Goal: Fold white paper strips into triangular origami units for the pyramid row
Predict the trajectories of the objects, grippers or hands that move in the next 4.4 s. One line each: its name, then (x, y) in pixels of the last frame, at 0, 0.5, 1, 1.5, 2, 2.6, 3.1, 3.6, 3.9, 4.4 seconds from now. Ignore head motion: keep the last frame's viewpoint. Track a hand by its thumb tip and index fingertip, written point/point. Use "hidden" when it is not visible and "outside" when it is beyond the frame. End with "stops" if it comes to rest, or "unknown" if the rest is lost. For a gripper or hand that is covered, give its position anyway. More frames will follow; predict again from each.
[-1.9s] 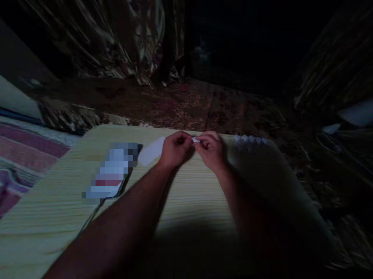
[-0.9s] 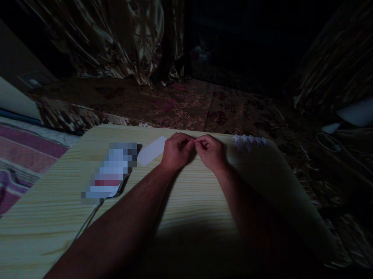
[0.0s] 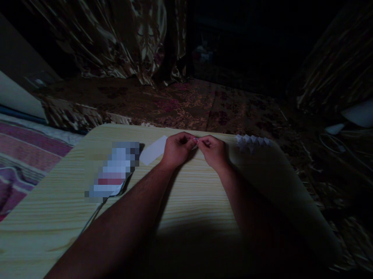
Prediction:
left hand: (198, 140)/(196, 140) (195, 138)/(194, 138) (196, 139)/(193, 136) (197, 141)/(194, 137) (198, 141)/(194, 137) (198, 141)/(194, 142) (196, 141)/(194, 142) (194, 140)/(193, 142) (198, 142)/(194, 145) (198, 143)/(194, 147)

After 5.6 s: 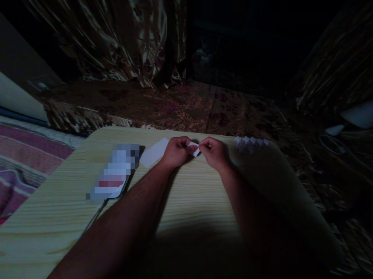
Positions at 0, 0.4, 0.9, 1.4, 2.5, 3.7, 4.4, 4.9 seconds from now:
folded white origami paper: (195, 149) (195, 150) (195, 151) (195, 147) (191, 142) (197, 146) (197, 141) (198, 143)
left hand: (198, 147)/(193, 149) (196, 145)/(195, 149) (194, 144)/(193, 147) (195, 143)/(193, 144) (193, 143)/(191, 137) (197, 145)/(197, 140) stops
right hand: (201, 146)/(201, 148) (201, 147)/(200, 148) (201, 148)/(200, 148) (206, 143)/(203, 144) (195, 149)/(198, 139) (202, 140)/(203, 143) (194, 147)/(201, 141) (202, 140)/(201, 135)

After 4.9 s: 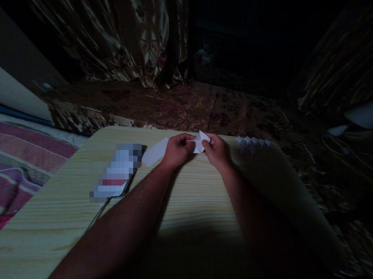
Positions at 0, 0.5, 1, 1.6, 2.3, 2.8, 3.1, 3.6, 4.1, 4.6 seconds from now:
folded white origami paper: (200, 143) (200, 145) stops
right hand: (203, 140)/(202, 135) (204, 141)/(202, 141) (207, 145)/(203, 144) (201, 146)/(202, 142) (201, 142)/(201, 144) (200, 144)/(200, 145) (200, 144)/(200, 145) (202, 143)/(203, 145) (206, 141)/(207, 142) (208, 139)/(208, 140)

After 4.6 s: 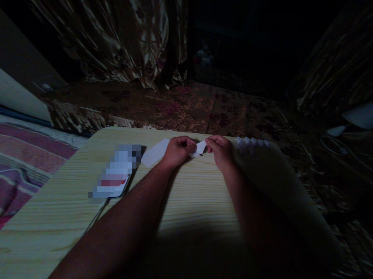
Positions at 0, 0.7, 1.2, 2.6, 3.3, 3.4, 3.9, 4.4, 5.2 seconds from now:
right hand: (207, 139)/(207, 141) (204, 141)/(206, 142) (203, 141)/(204, 143) (201, 143)/(203, 145) (202, 142)/(204, 144) (202, 142)/(204, 144) (202, 142)/(204, 144) (202, 143)/(203, 144) (200, 145)/(202, 148)

